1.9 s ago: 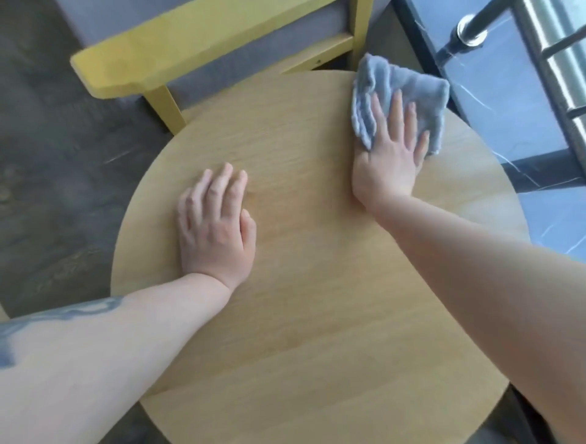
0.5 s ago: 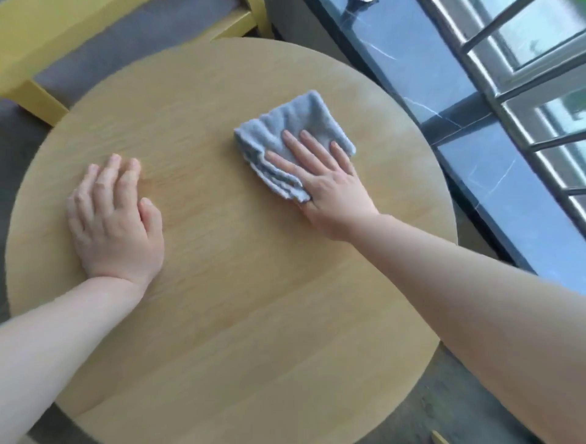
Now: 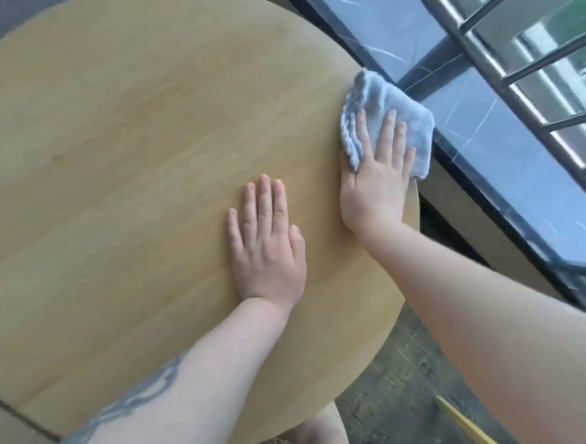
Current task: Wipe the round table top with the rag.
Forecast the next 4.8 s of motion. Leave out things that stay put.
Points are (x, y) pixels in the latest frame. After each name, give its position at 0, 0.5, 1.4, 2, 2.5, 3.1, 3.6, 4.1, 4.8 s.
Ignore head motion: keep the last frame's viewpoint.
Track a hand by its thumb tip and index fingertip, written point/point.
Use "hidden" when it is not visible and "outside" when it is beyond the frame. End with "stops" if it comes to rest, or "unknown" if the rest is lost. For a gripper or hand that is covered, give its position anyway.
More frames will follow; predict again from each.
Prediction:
folded gray rag: (385, 125) (336, 200) (246, 404) (241, 320) (140, 351) (1, 277) outside outside (3, 161)
left hand: (292, 229)/(273, 186) (291, 229)/(270, 184) (166, 369)/(143, 333) (96, 387)/(56, 362) (89, 392)/(28, 387) (145, 388)/(94, 396) (119, 386)/(68, 375) (85, 366)/(28, 353) outside
right hand: (352, 155)/(367, 110) (343, 242)/(318, 206) outside/(207, 418) (237, 364)/(207, 324) (179, 393)/(121, 393) (61, 322)/outside (49, 367)/outside (5, 234)/outside (11, 222)/outside

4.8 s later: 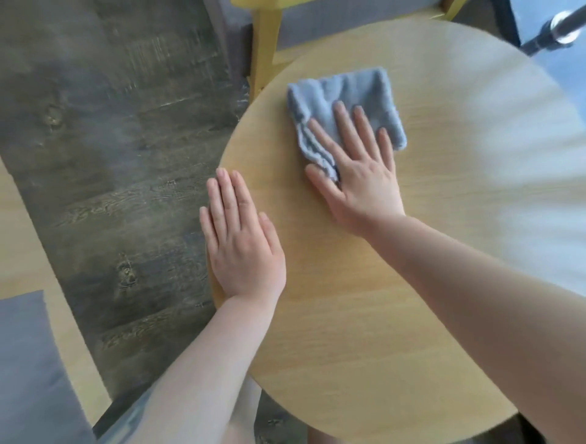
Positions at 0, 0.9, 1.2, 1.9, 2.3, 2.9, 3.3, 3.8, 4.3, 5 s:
folded gray rag: (345, 120) (366, 83) (436, 37) (518, 120) (498, 161) (516, 41) outside (542, 268) (543, 335) (331, 373)
left hand: (254, 214)/(228, 176) (305, 134)/(287, 89) (306, 130)/(284, 87) (322, 126)/(289, 85) (415, 150)/(407, 105) (407, 150)/(401, 106) (410, 149)/(403, 104) (419, 160)/(416, 117) (434, 340)/(438, 298) (278, 305)/(258, 265)
right hand: (311, 165)/(312, 119) (333, 116)/(330, 75) (393, 56)/(403, 17) (475, 134)/(491, 103) (458, 189)/(460, 152) (492, 54)/(497, 19) (565, 182)/outside (501, 285)/(517, 252) (503, 362)/(509, 327) (335, 425)/(316, 383)

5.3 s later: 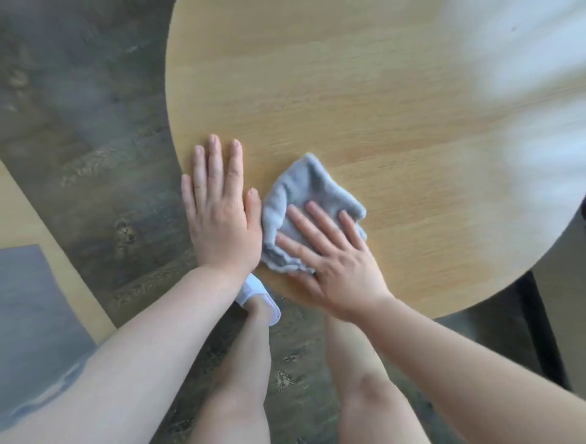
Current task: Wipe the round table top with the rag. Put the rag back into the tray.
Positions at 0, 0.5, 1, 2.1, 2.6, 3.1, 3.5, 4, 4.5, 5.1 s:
folded gray rag: (310, 214) (377, 153) (346, 92) (452, 266) (471, 183) hidden hidden hidden hidden hidden
left hand: (251, 189)/(230, 143) (240, 152)/(218, 103) (240, 140)/(211, 90) (381, 208)/(387, 166) (378, 197)/(384, 152) unknown
right hand: (292, 263)/(278, 226) (330, 191)/(346, 144) (310, 146)/(308, 98) (405, 287)/(433, 247) (468, 211)/(446, 171) unknown

